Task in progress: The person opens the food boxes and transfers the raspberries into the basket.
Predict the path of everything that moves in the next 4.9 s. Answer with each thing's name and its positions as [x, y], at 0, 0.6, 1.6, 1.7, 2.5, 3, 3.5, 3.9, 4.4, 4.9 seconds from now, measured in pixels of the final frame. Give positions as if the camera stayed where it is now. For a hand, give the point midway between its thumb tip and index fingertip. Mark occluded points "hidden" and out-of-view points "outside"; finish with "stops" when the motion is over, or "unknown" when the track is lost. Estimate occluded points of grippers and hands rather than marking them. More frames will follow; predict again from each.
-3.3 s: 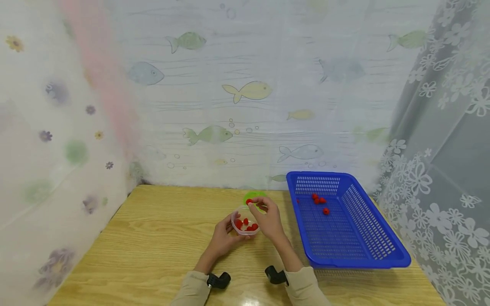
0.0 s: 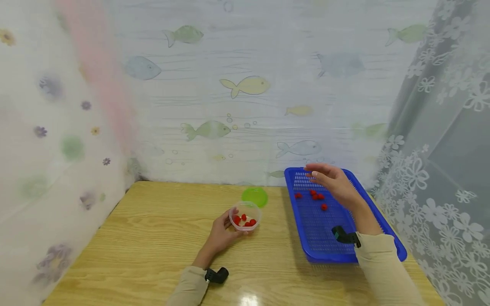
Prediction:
red raspberry: hidden hidden hidden hidden hidden hidden [241, 215] [239, 209] [239, 205] [248, 197]
right hand: [306, 171] [252, 209] [240, 212] [239, 214] [240, 219] [240, 220] [239, 217] [236, 212] [235, 205] [245, 197]

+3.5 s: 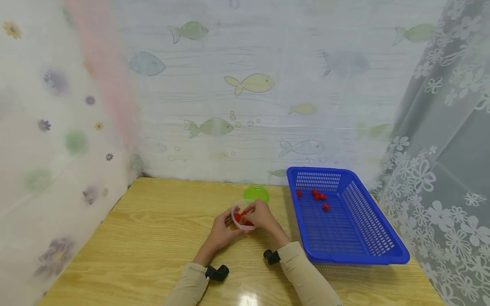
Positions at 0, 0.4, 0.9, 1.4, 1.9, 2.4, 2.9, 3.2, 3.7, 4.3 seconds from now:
red raspberry: [243, 214] [241, 208] [241, 204] [251, 195] [285, 181] [313, 173] [326, 168] [327, 169] [327, 179] hidden
right hand: [240, 216] [238, 211] [237, 204] [247, 196] [281, 184] [309, 175] [321, 170] [322, 172] [322, 179] [322, 180]

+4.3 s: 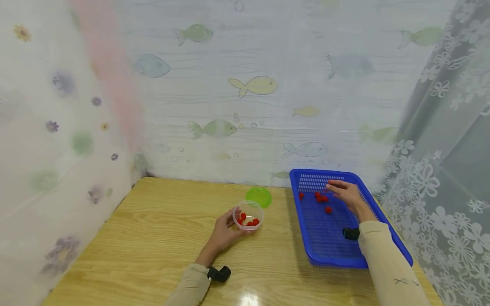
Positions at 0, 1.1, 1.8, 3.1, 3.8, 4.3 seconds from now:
right hand: [325, 183] [279, 185] [247, 208] [241, 220] stops

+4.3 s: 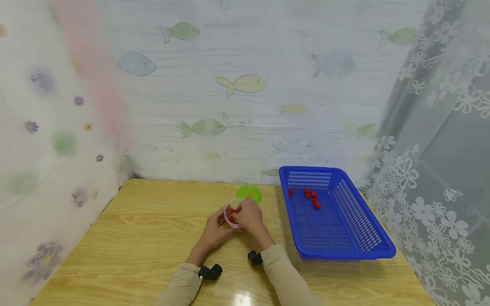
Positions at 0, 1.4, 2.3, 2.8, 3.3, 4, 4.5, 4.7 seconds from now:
red raspberry: [233, 211] [258, 190] [312, 165] [313, 173] [306, 185] [295, 202] stops
right hand: [232, 215] [256, 193] [308, 168] [309, 175] [307, 177] [292, 164] [255, 175] [245, 185]

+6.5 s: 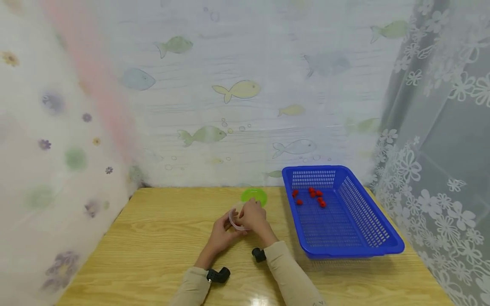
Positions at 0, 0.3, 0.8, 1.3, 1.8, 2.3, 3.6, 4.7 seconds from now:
red raspberry: hidden hidden hidden hidden [241, 217] [239, 213] [236, 199] [273, 174]
right hand: [236, 222] [238, 222] [238, 223] [239, 224] [238, 223] [236, 216] [234, 200] [272, 174]

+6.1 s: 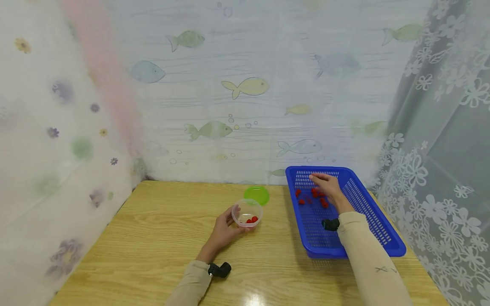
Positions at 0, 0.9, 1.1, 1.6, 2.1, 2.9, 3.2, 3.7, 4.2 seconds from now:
right hand: [309, 175] [262, 175] [251, 189] [245, 206] [249, 214] [245, 220] [244, 218] [246, 220] [249, 223]

